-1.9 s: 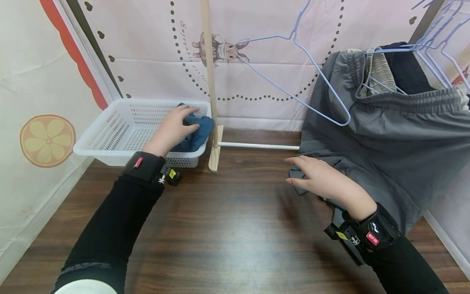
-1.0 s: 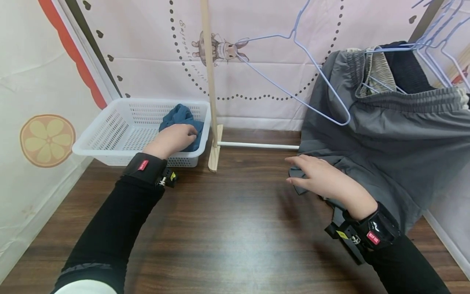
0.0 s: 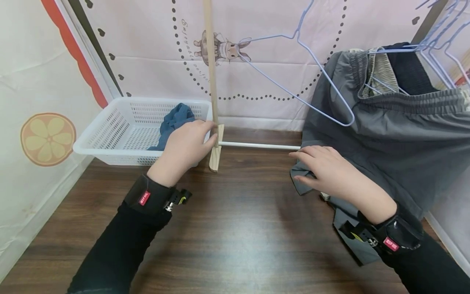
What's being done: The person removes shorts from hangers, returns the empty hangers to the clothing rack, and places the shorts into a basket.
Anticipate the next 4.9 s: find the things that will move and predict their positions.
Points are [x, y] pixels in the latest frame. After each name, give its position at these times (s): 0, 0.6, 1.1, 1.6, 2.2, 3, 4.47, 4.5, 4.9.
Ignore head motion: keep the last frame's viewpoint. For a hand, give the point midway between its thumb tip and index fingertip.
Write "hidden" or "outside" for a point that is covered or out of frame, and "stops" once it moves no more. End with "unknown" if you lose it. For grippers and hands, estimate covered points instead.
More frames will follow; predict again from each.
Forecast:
dark gray shorts: [383, 144] [383, 144] [383, 144] [383, 144] [383, 144] [373, 147] [348, 140] [347, 140] [340, 146]
blue wire hanger: [420, 60] [420, 60] [420, 60] [420, 60] [420, 60] [416, 59] [385, 44] [384, 44] [372, 62]
right hand: [283, 167] [309, 153] [349, 142] [393, 122] [442, 103] [442, 102] [413, 90] [413, 90] [401, 102]

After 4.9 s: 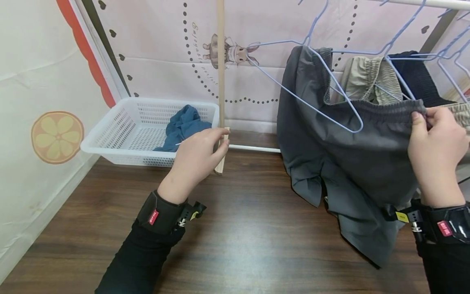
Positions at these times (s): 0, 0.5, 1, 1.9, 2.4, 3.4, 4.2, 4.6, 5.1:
dark gray shorts: [351, 154] [341, 160] [331, 165] [313, 172] [307, 175] [300, 176] [303, 175] [300, 172] [296, 172]
blue wire hanger: [383, 70] [361, 90] [338, 105] [301, 129] [293, 135] [283, 144] [286, 141] [290, 133] [295, 134]
left hand: [220, 136] [222, 138] [224, 139] [223, 139] [218, 138] [214, 139] [222, 143] [213, 133] [210, 131]
right hand: [410, 111] [390, 127] [365, 140] [332, 154] [325, 157] [317, 163] [331, 154] [335, 149] [321, 143]

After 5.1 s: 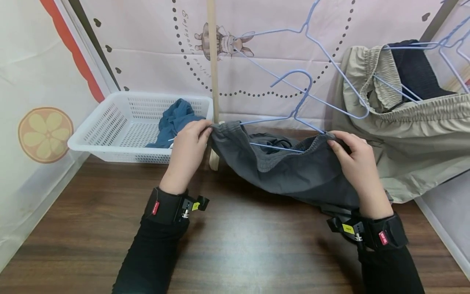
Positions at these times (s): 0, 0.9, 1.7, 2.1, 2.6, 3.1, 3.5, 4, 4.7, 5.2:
dark gray shorts: [292, 167] [295, 167] [297, 167] [295, 167] [294, 166] [291, 171] [289, 171] [288, 172] [289, 175] [288, 176]
blue wire hanger: [291, 127] [296, 132] [293, 134] [301, 133] [310, 128] [301, 129] [297, 131] [289, 127] [262, 119] [247, 115]
left hand: [203, 126] [213, 126] [222, 134] [213, 130] [204, 131] [213, 125] [216, 137] [204, 130] [174, 124] [159, 121]
right hand: [319, 137] [295, 129] [292, 130] [302, 129] [310, 127] [301, 127] [297, 126] [299, 128] [308, 134] [311, 141]

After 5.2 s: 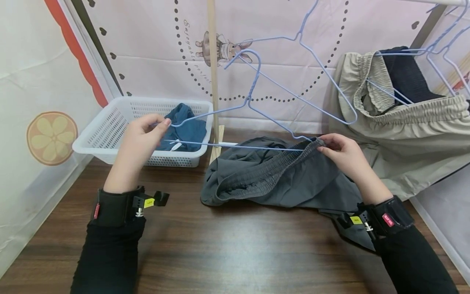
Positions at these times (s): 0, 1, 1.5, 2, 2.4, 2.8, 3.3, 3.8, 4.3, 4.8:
blue wire hanger: [246, 118] [246, 116] [254, 119] [265, 125] [279, 124] [301, 116] [359, 89] [426, 67] [410, 65] [373, 53]
left hand: [162, 124] [161, 124] [168, 126] [179, 132] [183, 127] [180, 121] [183, 124] [190, 127] [191, 127] [196, 127]
right hand: [308, 143] [305, 152] [301, 143] [302, 149] [316, 150] [339, 146] [389, 133] [435, 125] [428, 116] [393, 102]

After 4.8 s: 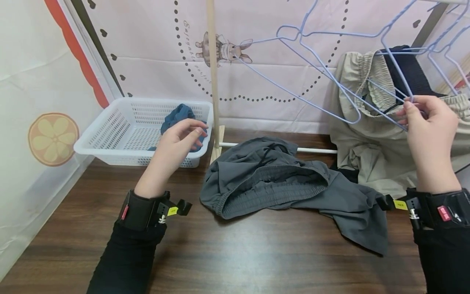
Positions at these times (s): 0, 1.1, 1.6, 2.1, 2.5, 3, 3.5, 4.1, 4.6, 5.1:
blue wire hanger: [373, 52] [325, 58] stops
left hand: [196, 128] [202, 133] [204, 134] [206, 134] [206, 135] [209, 139] [215, 150] [218, 171] [222, 191] [215, 196]
right hand: [394, 101] [351, 95] [348, 94] [351, 95] [355, 94] [353, 99] [336, 114] [301, 154] [288, 177] [285, 181]

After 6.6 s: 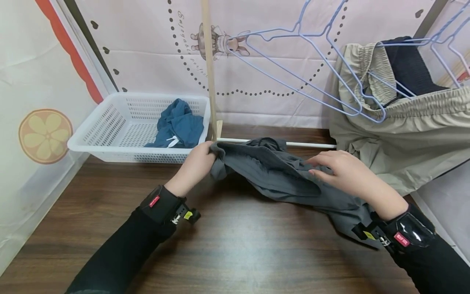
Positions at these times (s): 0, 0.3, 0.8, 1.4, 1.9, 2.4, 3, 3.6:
dark gray shorts: [285, 178] [280, 175] [272, 168] [251, 155] [257, 162] [257, 165] [260, 168] [261, 168]
left hand: [209, 149] [211, 129] [210, 107] [202, 77] [239, 117] [251, 149] [250, 157] [252, 178]

